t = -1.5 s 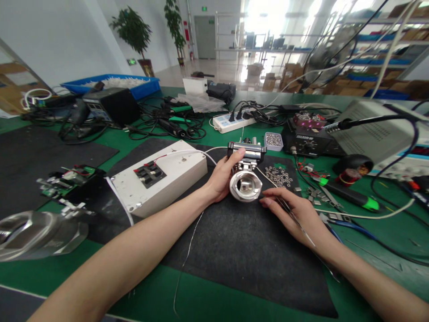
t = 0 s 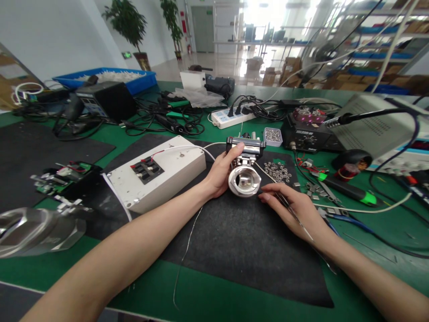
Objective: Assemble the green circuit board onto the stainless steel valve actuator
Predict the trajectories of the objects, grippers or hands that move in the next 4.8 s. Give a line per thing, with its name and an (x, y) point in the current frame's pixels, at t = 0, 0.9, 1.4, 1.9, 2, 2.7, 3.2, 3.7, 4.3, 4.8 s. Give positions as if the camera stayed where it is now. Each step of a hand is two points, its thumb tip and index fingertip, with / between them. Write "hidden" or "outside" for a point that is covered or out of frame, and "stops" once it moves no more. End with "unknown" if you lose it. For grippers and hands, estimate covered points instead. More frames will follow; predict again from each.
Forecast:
steel valve actuator with green circuit board: (244, 165) (245, 165) (245, 164) (245, 165) (245, 165) (246, 165) (237, 172) (242, 178) (250, 197) (246, 193)
left hand: (243, 142)/(251, 154) (245, 141)/(252, 152) (244, 141)/(252, 153) (244, 142)/(251, 153) (244, 142)/(251, 153) (244, 144)/(252, 152) (231, 144)/(249, 156) (236, 154)/(253, 167) (257, 201)/(255, 167) (250, 192)/(248, 163)

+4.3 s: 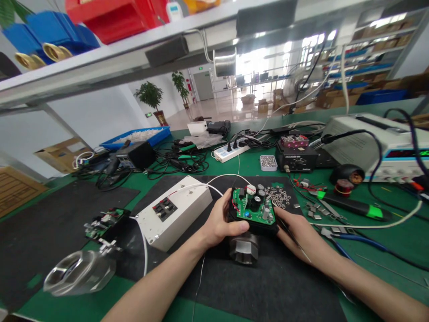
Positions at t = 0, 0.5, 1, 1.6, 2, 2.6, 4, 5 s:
steel valve actuator with green circuit board: (249, 223) (246, 220) (243, 212) (236, 205) stops
metal tweezers: (295, 241) (295, 240) (296, 240) (288, 244) (273, 233) (269, 235) (299, 223) (306, 248)
left hand: (248, 226)/(249, 196) (243, 219)/(243, 193) (235, 205)/(238, 188) (222, 187)/(232, 185) (220, 187)/(232, 185) (222, 187)/(231, 182) stops
right hand: (269, 220)/(265, 223) (266, 220)/(262, 219) (266, 220)/(264, 214) (268, 221)/(265, 213) (275, 219)/(269, 211) (274, 220)/(267, 213) (274, 214)/(269, 206) (269, 227)/(262, 217)

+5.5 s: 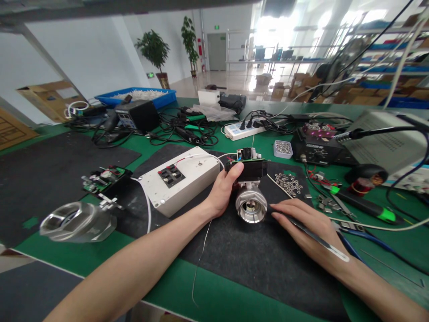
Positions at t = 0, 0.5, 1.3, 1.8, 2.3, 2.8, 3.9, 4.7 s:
steel valve actuator with green circuit board: (251, 184) (251, 185) (250, 183) (248, 182) (247, 179) (247, 180) (246, 176) (247, 180)
metal tweezers: (312, 234) (308, 232) (306, 232) (302, 231) stops

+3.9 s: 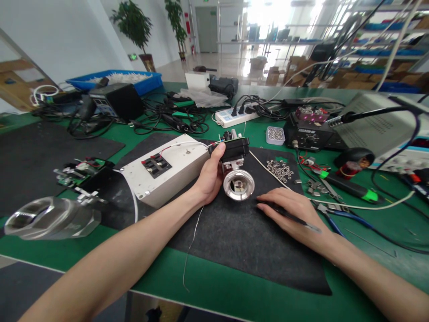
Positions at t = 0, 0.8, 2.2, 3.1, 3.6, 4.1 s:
steel valve actuator with green circuit board: (235, 164) (237, 167) (238, 169) stops
left hand: (224, 142)/(239, 147) (225, 145)/(240, 149) (227, 146)/(241, 151) (228, 150)/(236, 153) stops

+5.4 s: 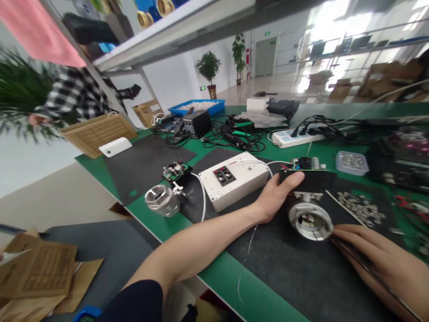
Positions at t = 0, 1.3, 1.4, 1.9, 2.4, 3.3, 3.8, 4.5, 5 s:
steel valve actuator with green circuit board: (307, 196) (311, 204) (312, 204) (331, 218) (330, 219) (337, 221) (339, 222) (346, 224) (348, 231)
left hand: (305, 174)/(305, 176) (313, 185)/(307, 178) (315, 188)/(307, 180) (347, 230)/(323, 194) (349, 239)/(322, 198) (351, 207)/(338, 200) (359, 208)/(348, 204) (360, 204)/(365, 212) (357, 216)/(369, 220)
right hand: (340, 249)/(325, 236) (348, 235)/(334, 228) (358, 232)/(349, 223) (364, 236)/(375, 199) (352, 220)/(372, 195) (323, 229)/(352, 190) (326, 229)/(355, 193) (325, 229)/(357, 193) (316, 236)/(369, 203)

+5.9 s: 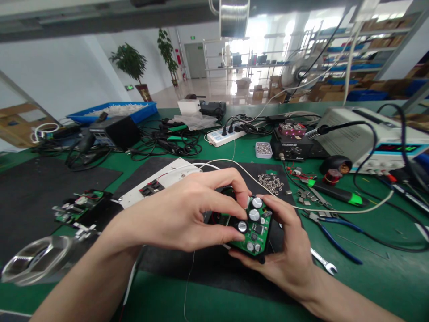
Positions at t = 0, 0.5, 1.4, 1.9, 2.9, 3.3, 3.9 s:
steel valve actuator with green circuit board: (247, 227) (242, 214) (245, 211) (248, 209) (244, 205) stops
left hand: (240, 236)/(249, 233) (230, 210)/(241, 204) (235, 207)/(245, 198) (243, 202)/(251, 194) (172, 169)/(175, 172) (205, 162)/(205, 156) (247, 232)/(258, 174)
right hand: (231, 248)/(262, 198) (240, 235)/(260, 194) (244, 231)/(264, 197) (247, 226)/(267, 195) (247, 221)/(267, 189) (247, 221)/(268, 191) (280, 216)/(283, 196)

